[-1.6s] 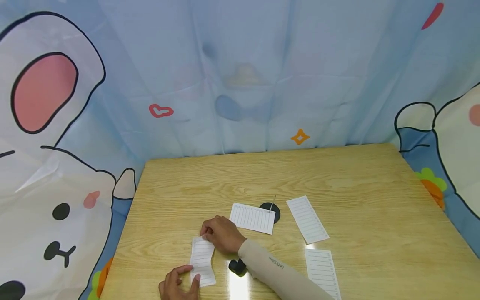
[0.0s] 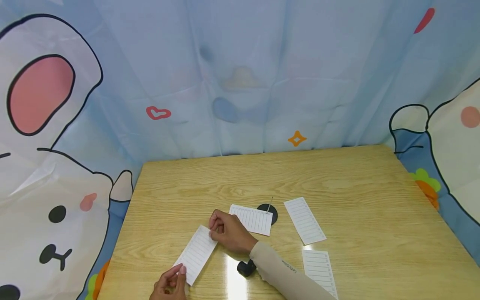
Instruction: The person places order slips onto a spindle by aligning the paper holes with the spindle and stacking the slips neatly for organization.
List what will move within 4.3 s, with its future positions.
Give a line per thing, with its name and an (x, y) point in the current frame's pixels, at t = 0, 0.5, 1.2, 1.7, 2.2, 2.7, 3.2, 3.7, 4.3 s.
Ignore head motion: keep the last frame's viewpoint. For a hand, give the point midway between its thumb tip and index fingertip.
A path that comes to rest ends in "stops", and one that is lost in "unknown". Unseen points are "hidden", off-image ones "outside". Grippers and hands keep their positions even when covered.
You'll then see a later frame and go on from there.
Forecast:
white lined order slip: (196, 255) (195, 254) (201, 246) (206, 238) (212, 227) (224, 214) (233, 209) (243, 207) (249, 206)
left hand: (196, 262) (193, 258) (196, 251) (198, 240) (204, 226) (216, 211) (225, 205) (235, 202) (241, 200)
right hand: (224, 228) (227, 235) (233, 232) (239, 227) (247, 219) (259, 212) (269, 209) (280, 203) (282, 201)

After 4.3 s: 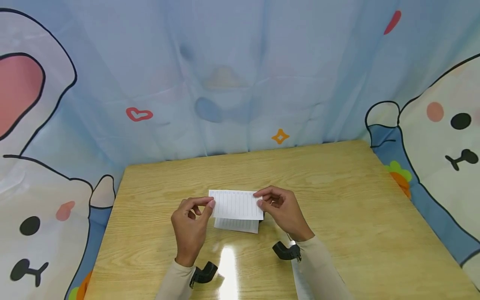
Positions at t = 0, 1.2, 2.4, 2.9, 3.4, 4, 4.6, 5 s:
white lined order slip: (235, 205) (242, 204) (242, 202) (242, 202) (242, 203) (241, 207) (238, 212) (238, 214)

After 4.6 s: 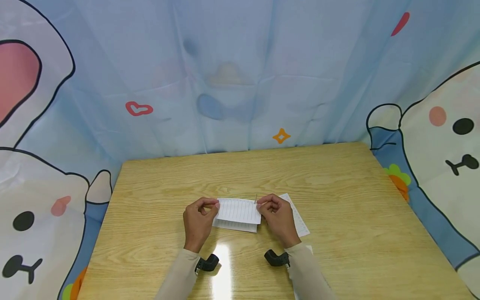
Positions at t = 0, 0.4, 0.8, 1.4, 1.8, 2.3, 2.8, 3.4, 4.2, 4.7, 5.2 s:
white lined order slip: (238, 211) (237, 214) (236, 216) (234, 219) (234, 221) (236, 222) (236, 221) (236, 222) (228, 223) stops
left hand: (233, 201) (233, 204) (233, 206) (232, 208) (232, 211) (233, 214) (233, 216) (236, 217) (269, 217) (279, 217) (289, 215)
right hand: (271, 202) (269, 206) (269, 208) (268, 210) (268, 211) (268, 211) (269, 211) (290, 211) (310, 220) (318, 224) (318, 225)

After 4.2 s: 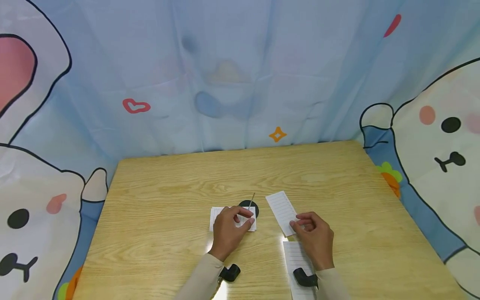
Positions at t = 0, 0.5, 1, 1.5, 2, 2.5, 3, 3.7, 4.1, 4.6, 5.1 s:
white lined order slip: (284, 212) (284, 212) (284, 212) (284, 212) (287, 213) (286, 213) (295, 218) (305, 228) (303, 220) (297, 213) (274, 205)
left hand: (266, 214) (275, 214) (285, 212) (286, 210) (285, 211) (284, 211) (284, 208) (286, 211) (283, 208) (275, 205) (258, 200)
right hand: (306, 217) (313, 221) (313, 222) (313, 223) (315, 226) (316, 223) (321, 223) (326, 229) (323, 223) (318, 212) (303, 202)

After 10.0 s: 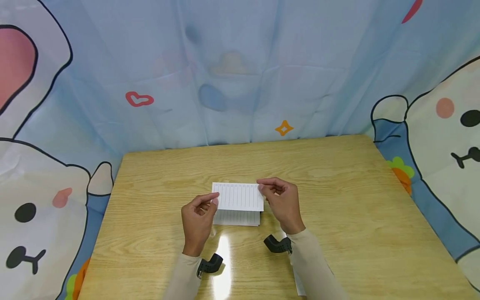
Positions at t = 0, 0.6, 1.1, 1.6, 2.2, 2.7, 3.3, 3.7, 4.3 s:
white lined order slip: (238, 197) (235, 198) (235, 200) (236, 202) (237, 206) (238, 210) stops
left hand: (232, 196) (230, 196) (230, 198) (231, 201) (233, 205) (233, 209) (233, 212) (233, 213) (245, 218)
right hand: (271, 183) (269, 185) (269, 187) (269, 188) (269, 193) (269, 197) (269, 201) (269, 201) (294, 203)

